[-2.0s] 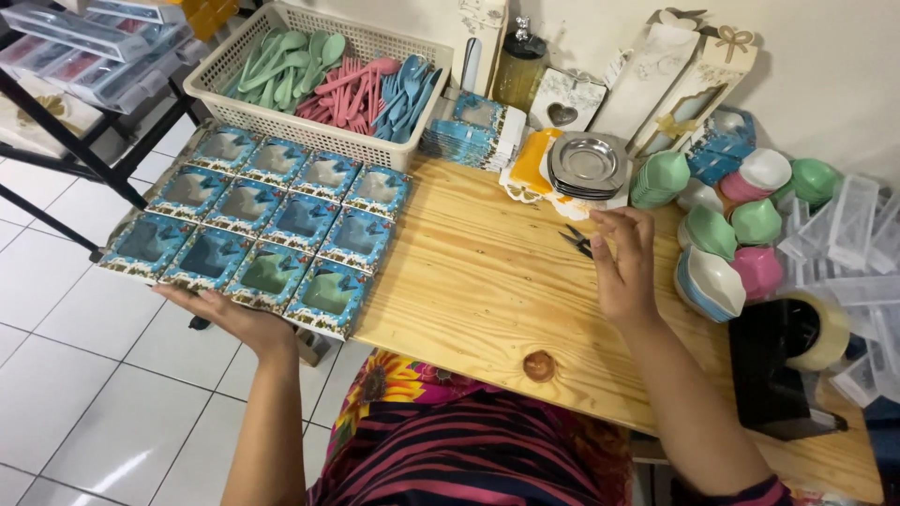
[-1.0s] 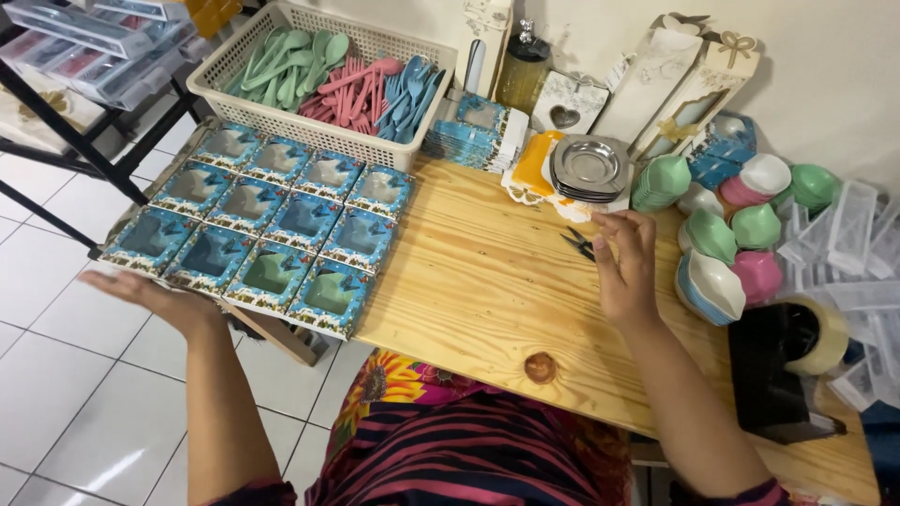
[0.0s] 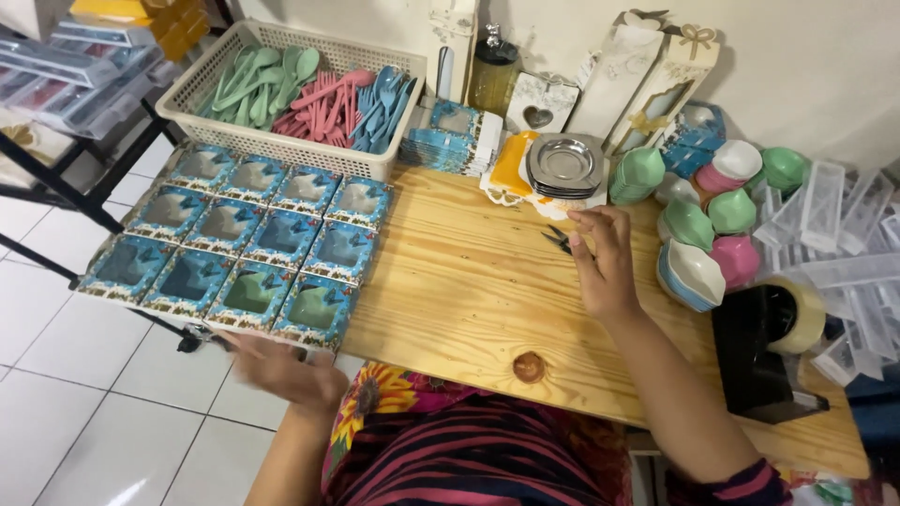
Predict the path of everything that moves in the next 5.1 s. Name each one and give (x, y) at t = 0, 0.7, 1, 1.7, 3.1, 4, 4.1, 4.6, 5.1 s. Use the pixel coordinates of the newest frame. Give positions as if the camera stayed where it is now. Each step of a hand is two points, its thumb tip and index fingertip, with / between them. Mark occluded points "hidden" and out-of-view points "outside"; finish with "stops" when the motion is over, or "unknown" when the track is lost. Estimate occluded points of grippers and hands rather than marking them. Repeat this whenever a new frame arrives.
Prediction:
blue patterned window gift box: (453, 121) (453, 121) (453, 121) (453, 121) (562, 238) (562, 240) (560, 240) (569, 248) (572, 255)
left hand: (283, 347)/(251, 321) (420, 211)/(410, 189) (411, 205)/(410, 191) (463, 193)/(480, 165) (546, 229)/(556, 218) (565, 239)/(563, 207) (568, 238)/(560, 197) (564, 244)/(567, 192) (573, 254)/(586, 202)
right hand: (578, 232)/(571, 211) (574, 235)/(567, 214) (573, 236)/(565, 214) (561, 244)/(562, 222) (599, 240)/(578, 207) (584, 235)/(589, 225) (583, 238)/(592, 222) (616, 229)/(630, 194) (619, 238)/(623, 201)

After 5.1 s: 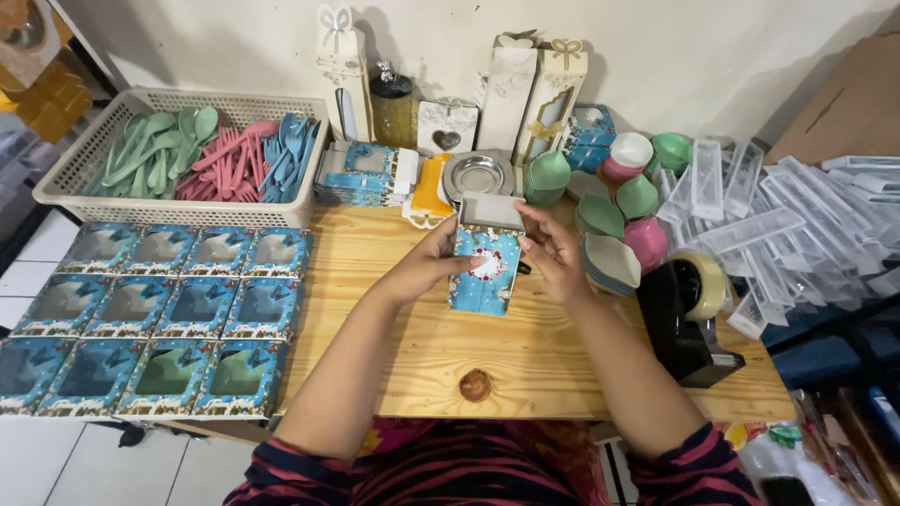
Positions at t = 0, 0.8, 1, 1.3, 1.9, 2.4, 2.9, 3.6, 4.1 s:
blue patterned window gift box: (485, 261) (490, 258) (492, 261) (492, 261) (489, 263) (483, 264) (480, 264) (458, 259) (460, 271)
left hand: (481, 261)/(484, 210) (482, 255)/(476, 216) (486, 262)/(480, 220) (483, 265)/(474, 220) (484, 256)/(477, 211) (476, 249)/(472, 214) (478, 254)/(476, 219) (464, 227)/(461, 206) (474, 242)/(479, 225)
right hand: (523, 238)/(520, 203) (524, 230)/(513, 210) (526, 225)/(509, 212) (525, 228)/(516, 217) (522, 230)/(532, 207) (516, 234)/(516, 221) (509, 238)/(515, 230) (478, 257)/(496, 258) (482, 260)/(490, 253)

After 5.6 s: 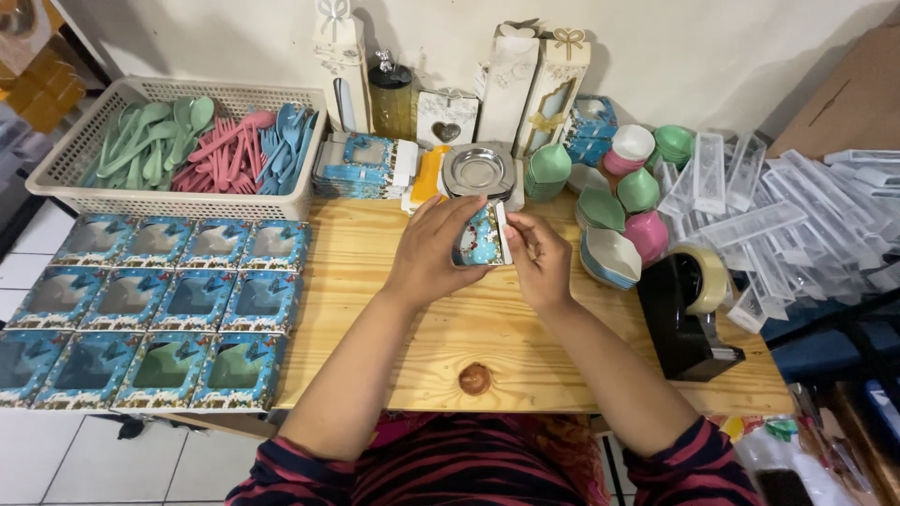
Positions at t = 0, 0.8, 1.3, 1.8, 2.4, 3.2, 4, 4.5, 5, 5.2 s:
left hand: (487, 269)/(486, 203) (494, 266)/(501, 228) (493, 265)/(499, 231) (496, 265)/(500, 234) (498, 264)/(503, 234) (494, 265)/(477, 217) (500, 259)/(491, 203) (495, 263)/(493, 206) (498, 257)/(494, 208) (497, 252)/(494, 212)
right hand: (511, 229)/(509, 216) (516, 228)/(515, 215) (516, 227)/(514, 216) (508, 229)/(511, 215) (510, 231)/(513, 217) (504, 238)/(497, 207) (496, 248)/(507, 200) (494, 250)/(501, 203) (492, 249)/(500, 200) (486, 254)/(507, 207)

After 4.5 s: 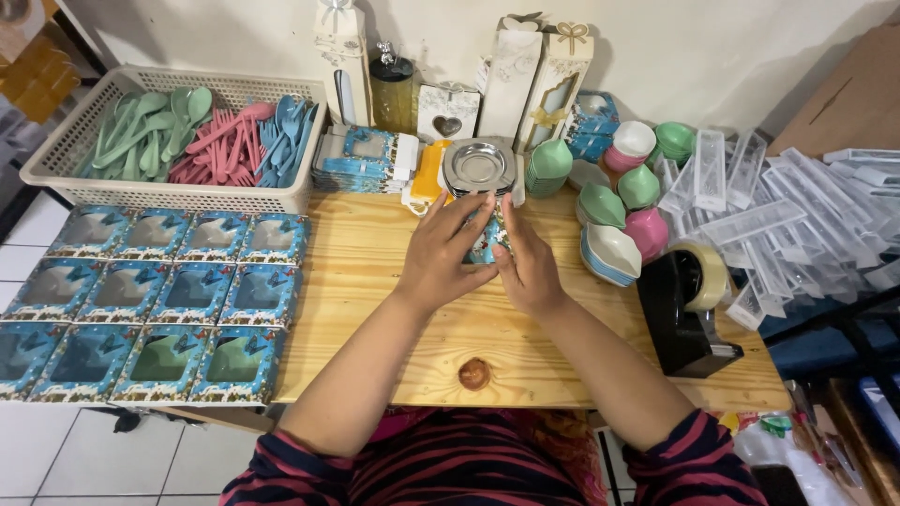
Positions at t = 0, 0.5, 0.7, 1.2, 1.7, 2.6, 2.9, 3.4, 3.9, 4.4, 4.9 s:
blue patterned window gift box: (487, 233) (487, 231) (490, 227) (513, 192) (469, 188) (446, 205) (441, 204) (441, 203) (442, 201) (447, 195) (447, 195)
white leaf-shaped bowl: (613, 252) (613, 252) (613, 252) (613, 252) (613, 252) (602, 244) (600, 242) (597, 240) (600, 236) (538, 221) (585, 213)
blue leaf-shaped bowl: hidden hidden hidden hidden hidden hidden hidden hidden (587, 244) (511, 220) (472, 230)
left hand: (498, 259)/(496, 201) (500, 253)/(497, 203) (500, 248)/(497, 207) (467, 219)/(467, 187) (442, 196)/(450, 187) (421, 210)/(422, 194) (412, 213)/(412, 192) (415, 211)/(408, 185) (426, 206)/(405, 183) (511, 260)/(481, 189) (488, 241)/(479, 200)
right hand: (496, 246)/(503, 199) (494, 244)/(503, 196) (488, 249)/(509, 203) (523, 222)/(529, 201) (512, 229)/(493, 212) (575, 240)/(618, 214) (582, 262)/(619, 227) (576, 260)/(616, 219) (579, 253)/(619, 220) (513, 255)/(526, 200) (550, 228)/(583, 207)

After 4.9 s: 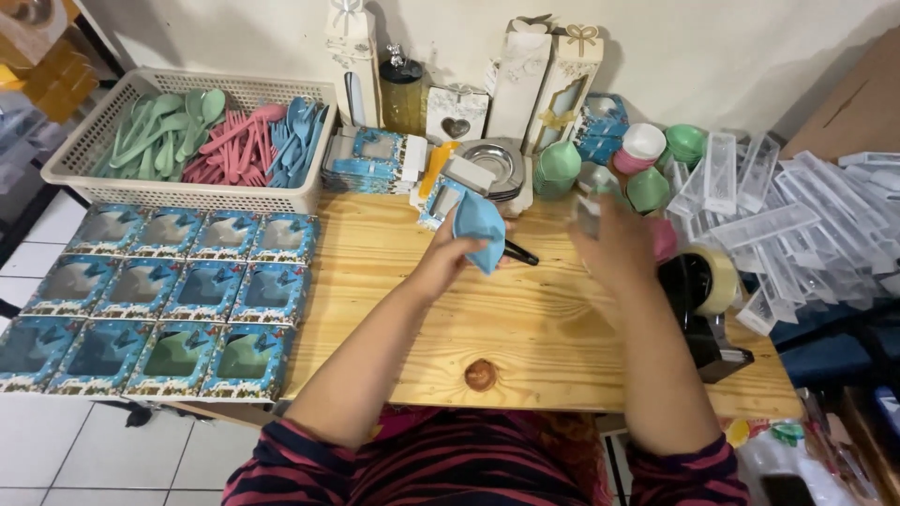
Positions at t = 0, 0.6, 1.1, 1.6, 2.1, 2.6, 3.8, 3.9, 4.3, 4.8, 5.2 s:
black thread snips: (517, 253) (507, 252) (539, 259) (537, 230) (523, 246) (511, 244) stops
white leaf-shaped bowl: (593, 214) (613, 253) stops
blue leaf-shaped bowl: (480, 231) (470, 229) (477, 232) (478, 249) (483, 258) (484, 263) (484, 272) stops
left hand: (496, 242)/(488, 200) (445, 195)/(486, 202) (484, 222)/(476, 198) (503, 239)/(499, 221) (506, 253)/(506, 241) (508, 260)/(513, 248) (507, 272)/(517, 257) stops
right hand: (558, 229)/(592, 208) (497, 260)/(503, 243) (533, 266)/(531, 253) (524, 231)/(513, 207) (511, 249)/(495, 211) (515, 250)/(493, 214) (517, 252)/(490, 226) (517, 253)/(490, 220) (520, 261)/(494, 232) (521, 257)/(491, 232) (522, 252)/(492, 235)

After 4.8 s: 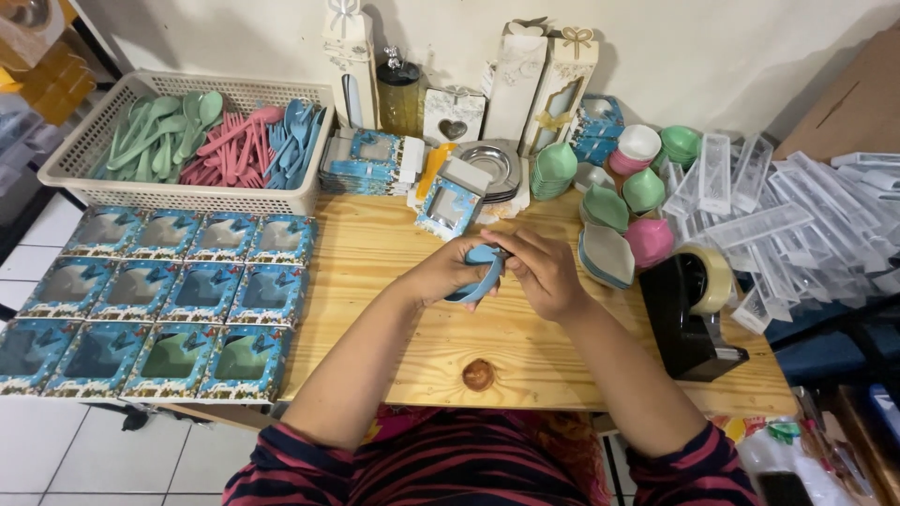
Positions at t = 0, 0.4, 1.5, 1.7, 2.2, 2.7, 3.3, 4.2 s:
black thread snips: (506, 252) (505, 251) (531, 251) (526, 259) (539, 251) (515, 254) stops
blue leaf-shaped bowl: (478, 273) (478, 272) (478, 272) (482, 276) (481, 283) (474, 257) stops
left hand: (501, 272)/(510, 259) (501, 273)/(511, 256) (500, 273)/(507, 269) (502, 278)/(505, 273) (504, 288)/(501, 285) (494, 248)/(496, 236) stops
right hand: (517, 258)/(487, 233) (518, 253)/(488, 236) (510, 275)/(498, 233) (485, 293)/(492, 258) (505, 242)/(504, 254) (501, 263)/(500, 230) (498, 255)/(499, 245) (499, 261)/(498, 252)

